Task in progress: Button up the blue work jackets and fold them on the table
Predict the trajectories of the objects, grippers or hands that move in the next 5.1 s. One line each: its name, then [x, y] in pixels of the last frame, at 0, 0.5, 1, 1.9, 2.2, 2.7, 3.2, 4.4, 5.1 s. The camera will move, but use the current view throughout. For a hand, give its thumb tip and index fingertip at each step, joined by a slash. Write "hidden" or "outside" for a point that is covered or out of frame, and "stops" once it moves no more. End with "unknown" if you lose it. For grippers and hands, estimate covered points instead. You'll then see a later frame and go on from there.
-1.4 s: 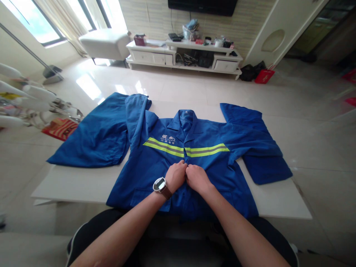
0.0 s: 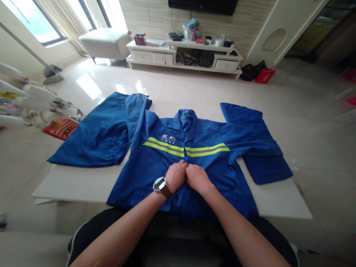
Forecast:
left hand: [184, 170]/[186, 173] [185, 170]/[186, 171] [183, 165]/[185, 163] [183, 165]/[185, 166] [186, 168]/[185, 168] [183, 168]/[185, 170] stops
right hand: [189, 172]/[187, 173] [188, 170]/[188, 171] [190, 162]/[188, 164] [189, 164]/[189, 163] [190, 165]/[189, 165] [189, 167]/[187, 167] [187, 169]/[185, 168] stops

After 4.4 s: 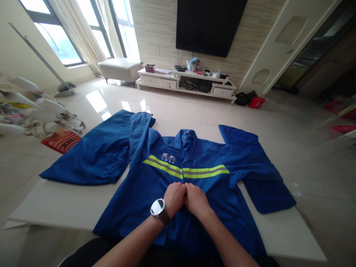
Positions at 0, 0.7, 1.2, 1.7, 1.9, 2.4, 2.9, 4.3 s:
right hand: [187, 191]/[184, 191] [187, 192]/[184, 191] [186, 192]/[184, 191] [187, 192]/[184, 191] [186, 192]/[184, 191] [185, 191]/[184, 191] [185, 192]/[184, 190] [191, 182]/[188, 182]

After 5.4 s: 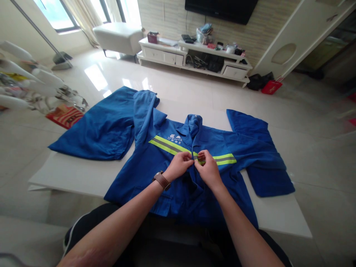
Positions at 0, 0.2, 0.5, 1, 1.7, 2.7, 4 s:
blue work jacket with reflective stripes: [193, 165] [193, 165] [194, 165] [195, 166] [194, 167] [187, 174] [186, 173]
left hand: [193, 162]/[191, 163] [194, 163]/[193, 164] [192, 160]/[196, 161] [196, 164]/[193, 158] [191, 161]/[194, 164] [173, 161]/[171, 151] [166, 141]/[163, 139]
right hand: [196, 160]/[197, 156] [200, 161]/[196, 157] [193, 162]/[196, 160] [202, 161]/[199, 162] [198, 159]/[194, 160] [188, 174]/[187, 163] [186, 175]/[186, 163]

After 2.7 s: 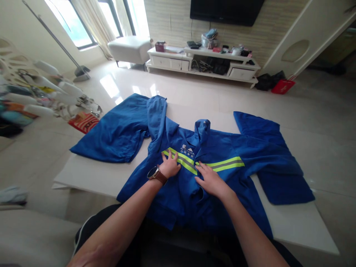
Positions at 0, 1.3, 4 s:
blue work jacket with reflective stripes: [195, 177] [193, 176] [191, 160]
left hand: [180, 164]/[178, 154] [174, 144]/[171, 142] [118, 142]/[113, 137]
right hand: [196, 177]/[194, 166] [194, 178]/[193, 166] [234, 155]/[233, 146]

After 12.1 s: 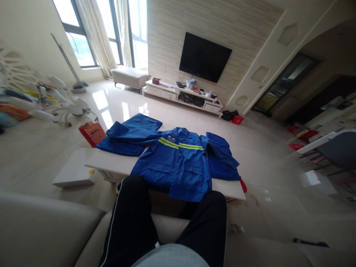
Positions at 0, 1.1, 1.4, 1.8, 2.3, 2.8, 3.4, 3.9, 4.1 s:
blue work jacket with reflective stripes: [177, 158] [177, 158] [177, 158] [177, 157] [177, 155] [179, 144] [177, 146] stops

